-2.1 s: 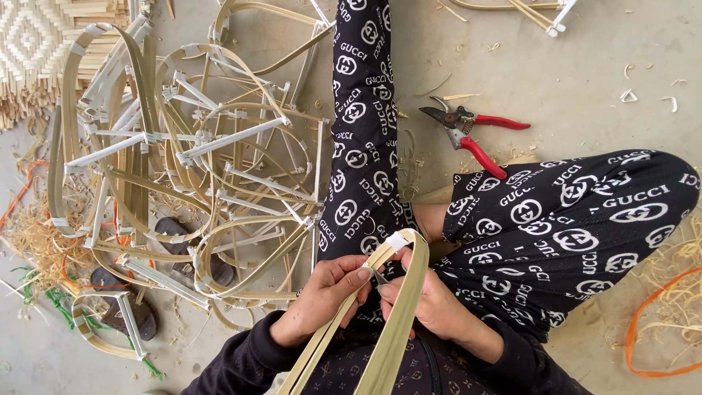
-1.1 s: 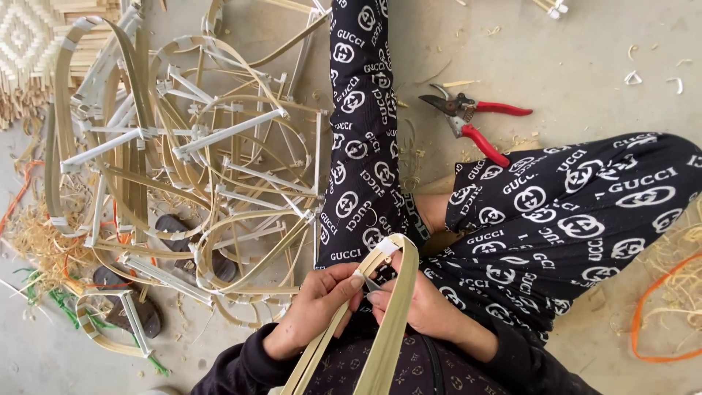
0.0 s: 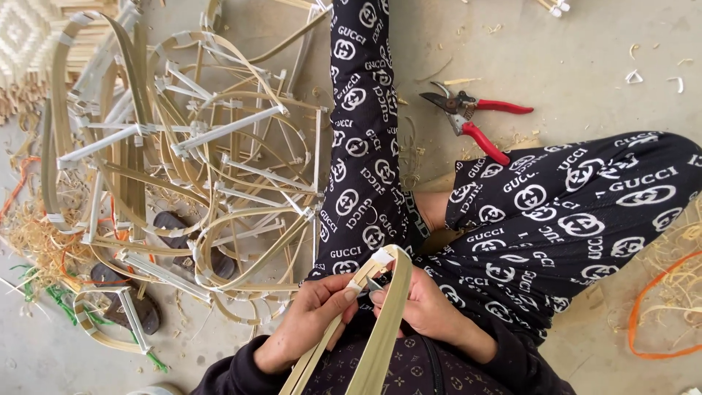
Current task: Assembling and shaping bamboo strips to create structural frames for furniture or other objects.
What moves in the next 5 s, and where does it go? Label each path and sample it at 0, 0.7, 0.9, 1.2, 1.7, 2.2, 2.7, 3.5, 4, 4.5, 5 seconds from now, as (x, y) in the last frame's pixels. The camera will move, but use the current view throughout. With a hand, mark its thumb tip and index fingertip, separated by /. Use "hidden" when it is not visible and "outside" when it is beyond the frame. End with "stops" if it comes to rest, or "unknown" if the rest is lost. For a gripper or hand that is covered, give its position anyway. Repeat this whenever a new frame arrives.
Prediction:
U-shaped bamboo frame with white crossbars: (356, 324) (355, 331) (358, 327) (355, 326) (371, 292) (314, 215) (323, 240) (400, 292) (399, 311) (384, 318) (394, 314)
knife with wooden handle: (408, 316) (411, 321) (412, 322) (415, 321) (415, 299) (410, 286) (459, 302) (434, 320) (410, 316) (402, 312) (403, 313)
left hand: (353, 292)/(371, 285) (341, 310)/(359, 297) (355, 298)/(373, 294) (369, 279)/(383, 280) (376, 264)/(393, 254) (367, 256)/(383, 255) (359, 263)/(371, 244) (359, 262)/(372, 260) (360, 270)/(374, 274) (345, 297)/(361, 296) (357, 279)/(374, 279)
right hand: (378, 294)/(372, 273) (375, 302)/(374, 304) (384, 291)/(378, 272) (391, 286)/(380, 272) (387, 293)/(402, 241) (390, 280)/(379, 243) (410, 244)/(408, 203) (387, 278)/(380, 246) (374, 287)/(371, 261) (373, 294)/(367, 296) (371, 293)/(368, 266)

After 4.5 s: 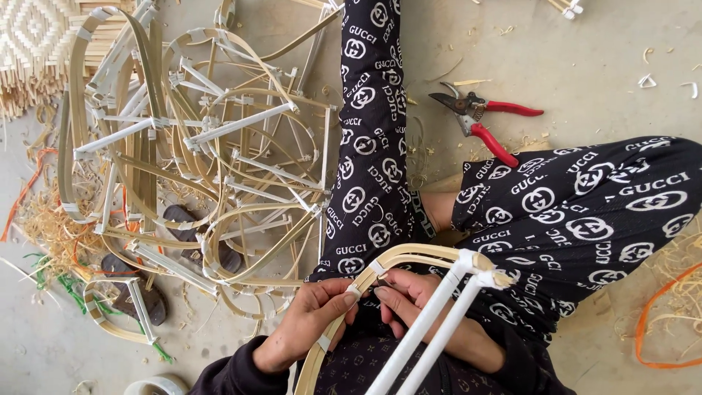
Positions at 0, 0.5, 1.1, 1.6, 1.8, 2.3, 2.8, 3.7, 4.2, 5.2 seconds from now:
U-shaped bamboo frame with white crossbars: (389, 318) (400, 314) (386, 311) (387, 308) (393, 315) (401, 317) (399, 301) (404, 306) (398, 300) (405, 299)
left hand: (351, 296)/(367, 295) (364, 278)/(381, 278) (357, 295)/(371, 296) (357, 300)/(372, 296) (355, 308)/(370, 300) (364, 291)/(380, 289) (362, 294)/(380, 281) (355, 302)/(373, 295) (358, 299)/(376, 296) (358, 305)/(376, 299)
right hand: (379, 293)/(373, 295) (377, 292)/(375, 266) (380, 292)/(374, 294) (382, 295)/(372, 285) (379, 297)/(376, 308) (381, 296)/(374, 275) (385, 289)/(376, 274) (376, 302)/(368, 293) (375, 302)/(369, 284) (380, 303)/(370, 298)

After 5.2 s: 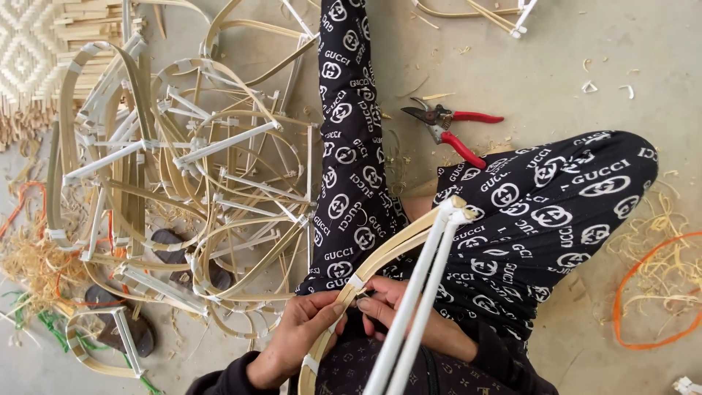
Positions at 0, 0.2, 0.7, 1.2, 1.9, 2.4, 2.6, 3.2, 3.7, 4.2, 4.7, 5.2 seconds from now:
U-shaped bamboo frame with white crossbars: (384, 296) (374, 283) (350, 204) (265, 211) (403, 225) (301, 187) (334, 201) (414, 237) (423, 263) (392, 287) (415, 278) (405, 303)
knife with wooden handle: (388, 318) (388, 300) (393, 296) (389, 232) (370, 288) (371, 280) (425, 290) (432, 302) (403, 305) (394, 303) (394, 310) (385, 313)
left hand: (339, 309)/(357, 301) (347, 298)/(362, 289) (347, 277)/(366, 258) (336, 269)/(360, 239) (344, 268)/(357, 240) (339, 265)/(357, 245) (340, 271)/(356, 250) (342, 265)/(360, 248) (348, 271)/(366, 268) (338, 295)/(357, 287) (338, 284)/(357, 273) (337, 299)/(353, 299)
right hand: (360, 303)/(350, 300) (363, 297)/(360, 292) (379, 307)/(364, 261) (362, 238)/(350, 207) (364, 298)/(347, 245) (362, 277)/(342, 246) (379, 260)/(373, 216) (393, 260)/(377, 261) (369, 290)/(363, 256) (364, 304)/(361, 278) (366, 299)/(365, 268) (360, 308)/(356, 283)

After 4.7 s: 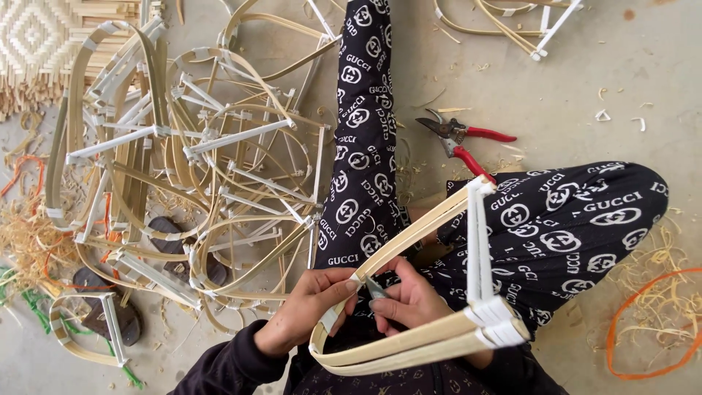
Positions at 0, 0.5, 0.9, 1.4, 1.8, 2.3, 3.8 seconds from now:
U-shaped bamboo frame with white crossbars: (428, 291) (414, 313) (389, 294) (396, 309) (372, 319) (347, 309) (400, 326)
knife with wooden handle: (400, 318) (392, 320) (405, 310) (393, 316) (404, 303) (444, 326) (396, 323)
left hand: (352, 283)/(369, 276) (348, 298)/(363, 301) (337, 302)/(351, 303) (332, 315)/(351, 310) (312, 340)/(325, 338) (333, 303)/(353, 304) (347, 292)/(353, 301)
right hand: (375, 303)/(376, 272) (368, 310)/(366, 286) (389, 289)/(387, 257) (370, 309)/(369, 275) (380, 305)/(376, 277) (421, 277)/(413, 253) (375, 308)/(372, 285)

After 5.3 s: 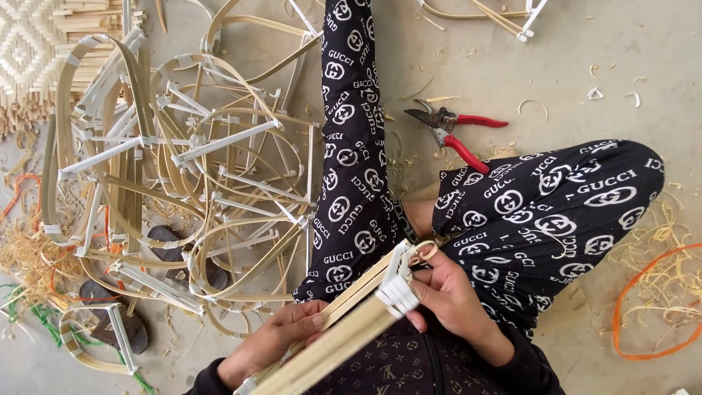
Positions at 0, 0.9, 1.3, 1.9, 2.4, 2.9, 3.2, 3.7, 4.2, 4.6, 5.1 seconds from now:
U-shaped bamboo frame with white crossbars: (340, 324) (326, 325) (335, 335) (334, 342) (331, 342) (321, 313) (286, 266) (290, 241) (322, 226) (389, 170) (375, 174)
knife with wooden handle: (439, 320) (441, 322) (421, 328) (416, 325) (419, 323) (406, 286) (393, 249) (444, 224) (424, 229) (380, 159) (438, 208)
left hand: (325, 312)/(338, 318) (325, 311)/(342, 314) (344, 303)/(358, 302) (342, 299)/(344, 311) (341, 303)/(342, 313) (341, 274)/(354, 279) (330, 252)/(339, 255) (318, 192)/(331, 196) (339, 181)/(356, 168) (361, 170)/(379, 171) (356, 185)/(372, 173)
right hand: (408, 282)/(398, 257) (410, 284)/(404, 261) (391, 305)/(387, 273) (394, 302)/(385, 276) (390, 306)/(380, 278) (389, 291)/(389, 246) (375, 251)/(357, 214) (412, 163)/(425, 117) (392, 188)/(375, 154) (403, 152)/(373, 144) (426, 159)/(408, 161)

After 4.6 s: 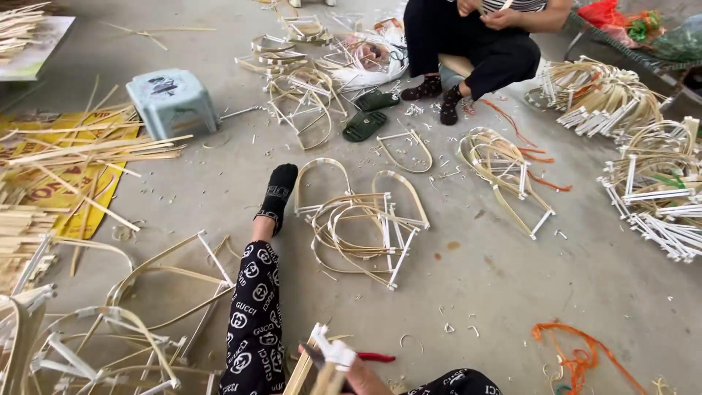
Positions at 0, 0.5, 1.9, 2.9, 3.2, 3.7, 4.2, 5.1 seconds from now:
U-shaped bamboo frame with white crossbars: (321, 364) (313, 369) outside outside outside outside (301, 347) outside
knife with wooden handle: (318, 355) outside outside outside outside outside outside outside
left hand: (296, 364)/(312, 365) (296, 382)/(309, 368) outside outside outside outside (262, 384)/(281, 372) (296, 357)/(290, 355)
right hand: (337, 349)/(312, 341) (355, 355)/(341, 357) (343, 380)/(333, 369) (340, 394)/(331, 370) (351, 381)/(338, 383) (357, 368)/(345, 366) (348, 373)/(335, 351) (330, 384)/(318, 372)

